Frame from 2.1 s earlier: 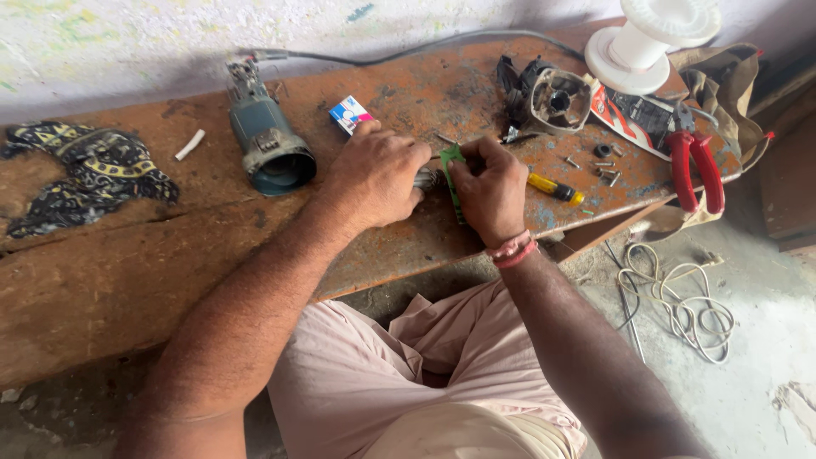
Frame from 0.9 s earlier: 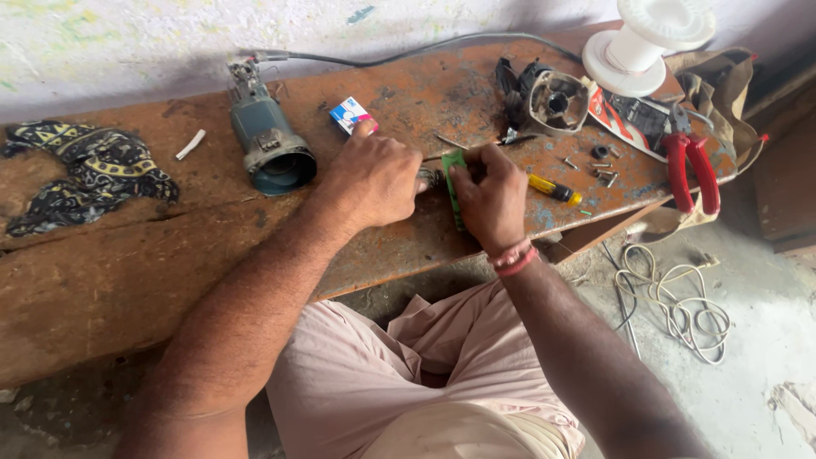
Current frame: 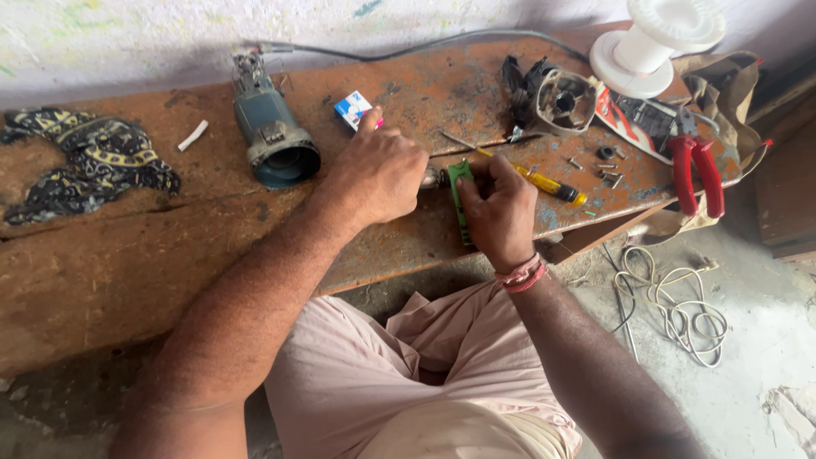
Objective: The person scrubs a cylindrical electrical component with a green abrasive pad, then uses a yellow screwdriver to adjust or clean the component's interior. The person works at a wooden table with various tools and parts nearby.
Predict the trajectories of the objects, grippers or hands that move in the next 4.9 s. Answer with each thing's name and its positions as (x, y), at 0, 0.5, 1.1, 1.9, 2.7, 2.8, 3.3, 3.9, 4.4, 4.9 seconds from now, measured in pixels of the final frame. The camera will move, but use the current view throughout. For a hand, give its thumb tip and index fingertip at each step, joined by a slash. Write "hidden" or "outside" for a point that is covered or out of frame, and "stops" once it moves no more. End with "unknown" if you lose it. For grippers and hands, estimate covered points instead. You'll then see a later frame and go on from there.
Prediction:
green abrasive pad: (459, 195) (458, 174) (460, 194) (456, 196) (457, 189) (455, 177) (459, 194) (455, 177) (468, 176) (466, 192)
left hand: (404, 172)/(400, 178) (416, 192)/(417, 156) (415, 185)/(413, 163) (424, 189)/(404, 175) (415, 178)/(397, 180) (426, 182)/(402, 180) (422, 186)/(419, 152) (421, 192)/(422, 149) (423, 191)/(425, 149) (413, 185)/(415, 154)
right hand: (463, 168)/(472, 161) (464, 163)/(474, 158) (462, 170)/(470, 164) (462, 172)/(471, 169) (462, 166)/(470, 162) (461, 165)/(472, 161) (464, 164)/(473, 160) (462, 161)/(472, 157) (471, 149)/(480, 144) (470, 172)/(478, 164)

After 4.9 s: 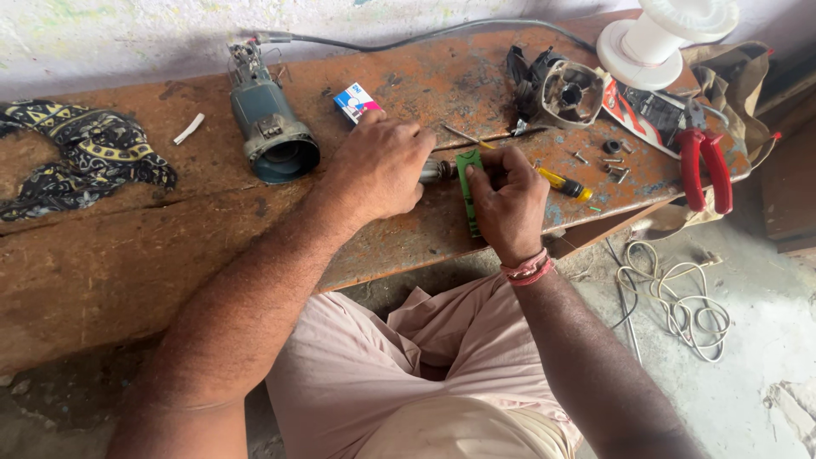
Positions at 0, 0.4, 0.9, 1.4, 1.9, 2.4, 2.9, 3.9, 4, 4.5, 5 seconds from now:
green abrasive pad: (468, 189) (462, 175) (463, 192) (463, 192) (461, 172) (463, 194) (459, 183) (471, 196) (471, 196) (464, 197) (460, 178)
left hand: (414, 181)/(416, 150) (418, 182)/(416, 156) (422, 187)/(415, 161) (421, 188)/(417, 151) (422, 186)/(412, 160) (428, 182)/(414, 161) (421, 175)/(406, 168) (422, 193)/(410, 163) (423, 195)/(410, 159) (422, 191)/(410, 163) (420, 183)/(414, 157)

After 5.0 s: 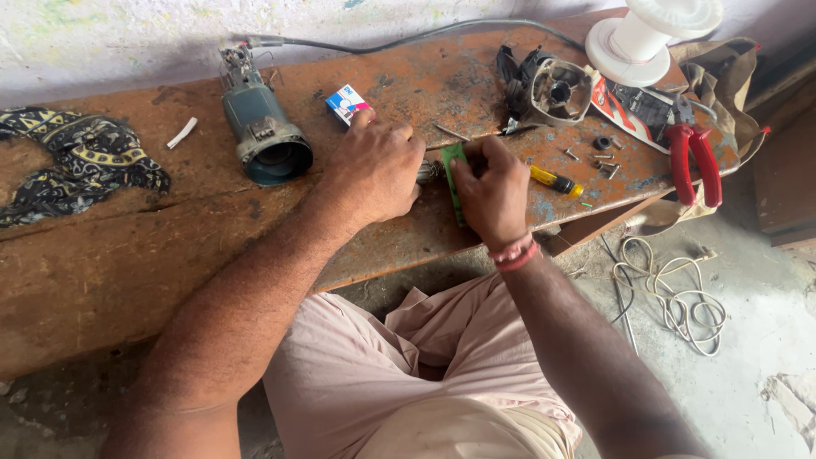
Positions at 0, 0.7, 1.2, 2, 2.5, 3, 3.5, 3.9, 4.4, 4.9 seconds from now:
green abrasive pad: (453, 177) (454, 192) (453, 173) (452, 177) (454, 194) (454, 172) (457, 185) (458, 193) (454, 180) (461, 168)
right hand: (460, 163)/(467, 157) (458, 165)/(468, 161) (459, 163)/(468, 158) (458, 157)/(466, 152) (456, 165)/(465, 159) (460, 160)/(470, 155) (459, 161)/(468, 155) (461, 162)/(469, 158) (458, 164)/(467, 156) (471, 143)/(481, 139)

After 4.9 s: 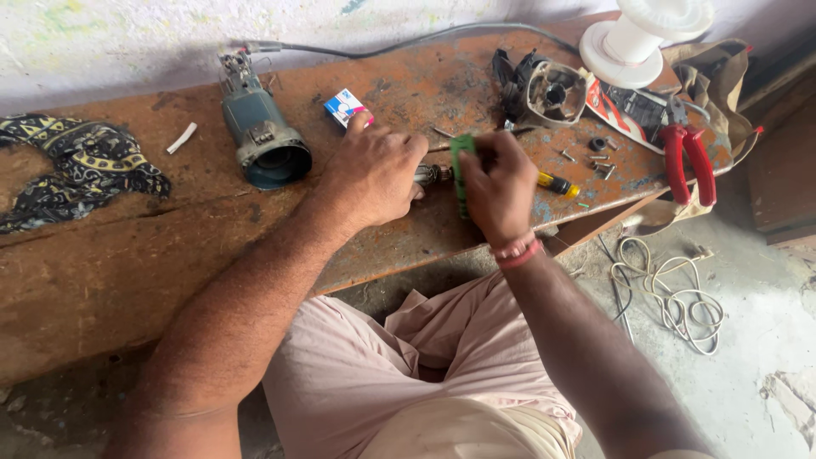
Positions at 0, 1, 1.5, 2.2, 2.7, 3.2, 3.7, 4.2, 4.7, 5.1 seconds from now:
green abrasive pad: (459, 171) (452, 179) (456, 189) (454, 191) (457, 186) (459, 168) (468, 196) (459, 193) stops
left hand: (420, 193)/(411, 154) (415, 188)/(411, 153) (408, 183)/(401, 166) (414, 190)/(399, 169) (408, 186)/(393, 182) (401, 183)/(394, 181) (406, 190)/(408, 152) (414, 198)/(400, 170) (415, 195)/(393, 179) (416, 193)/(407, 155)
right hand: (468, 147)/(478, 143) (460, 162)/(468, 159) (457, 165)/(467, 164) (456, 165)/(465, 159) (459, 167)/(468, 161) (467, 147)/(474, 143) (472, 172)/(479, 165) (463, 170)/(472, 169) stops

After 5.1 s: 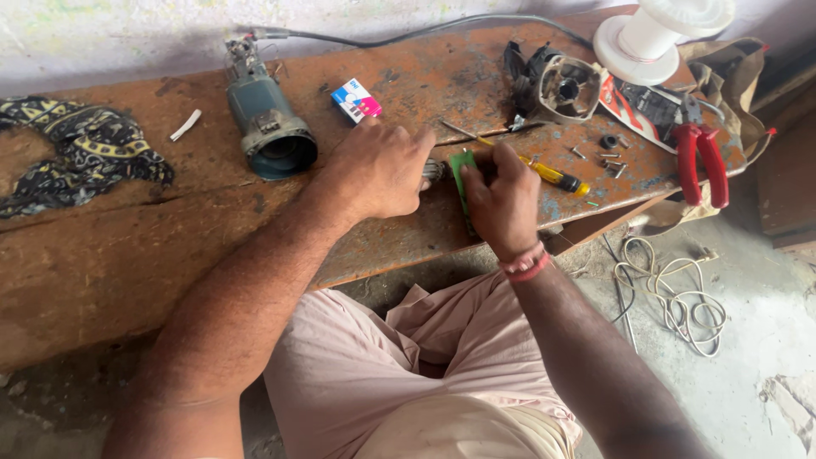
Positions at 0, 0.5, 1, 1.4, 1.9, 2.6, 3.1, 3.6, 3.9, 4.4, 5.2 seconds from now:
green abrasive pad: (460, 185) (459, 167) (461, 183) (477, 170) (469, 191) (461, 169) (460, 176) (462, 190) (463, 182) (462, 191) (485, 177)
left hand: (420, 186)/(411, 147) (426, 178)/(408, 164) (410, 169)/(401, 164) (413, 170)/(404, 162) (424, 190)/(416, 144) (428, 187)/(411, 159) (429, 184)/(410, 160) (427, 181)/(403, 164) (429, 177)/(405, 166) (424, 169)/(412, 160) (426, 177)/(407, 164)
right hand: (466, 163)/(477, 160) (469, 154)/(479, 150) (468, 158)/(478, 153) (483, 136)/(490, 131) (476, 170)/(485, 163) (468, 152)/(479, 147) (468, 155)/(476, 152) (466, 162)/(475, 156) (469, 159)/(480, 156) (467, 169)/(476, 164) (492, 150)/(496, 147)

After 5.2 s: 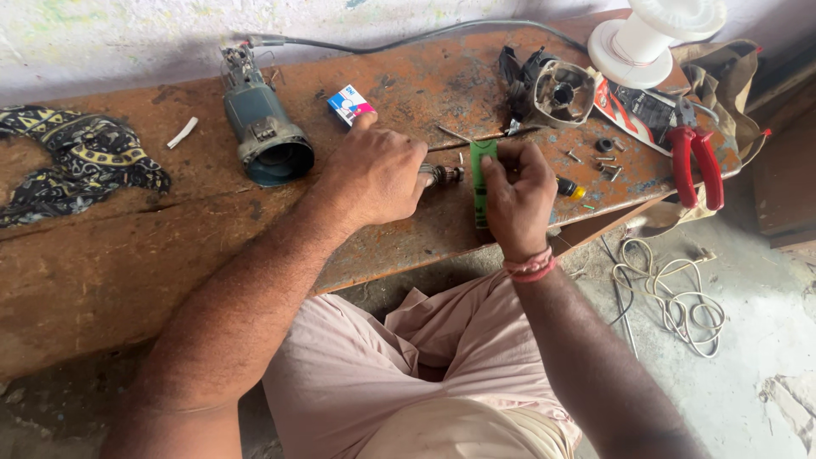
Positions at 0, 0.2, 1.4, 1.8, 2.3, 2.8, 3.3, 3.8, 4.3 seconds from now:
green abrasive pad: (481, 182) (471, 192) (458, 189) (458, 194) (453, 177) (456, 164) (467, 196) (454, 183) (455, 195)
left hand: (422, 183)/(403, 170) (424, 199)/(417, 147) (423, 191)/(395, 183) (412, 184)/(397, 185) (413, 171)/(414, 152) (412, 168)/(420, 154) (415, 184)/(402, 172) (410, 171)/(410, 162) (413, 169)/(422, 154)
right hand: (487, 156)/(491, 152) (478, 168)/(486, 164) (465, 166)/(472, 162) (466, 176)/(475, 170) (463, 160)/(472, 155) (464, 141)/(470, 134) (475, 174)/(483, 166) (461, 165)/(467, 158) (459, 173)/(468, 169)

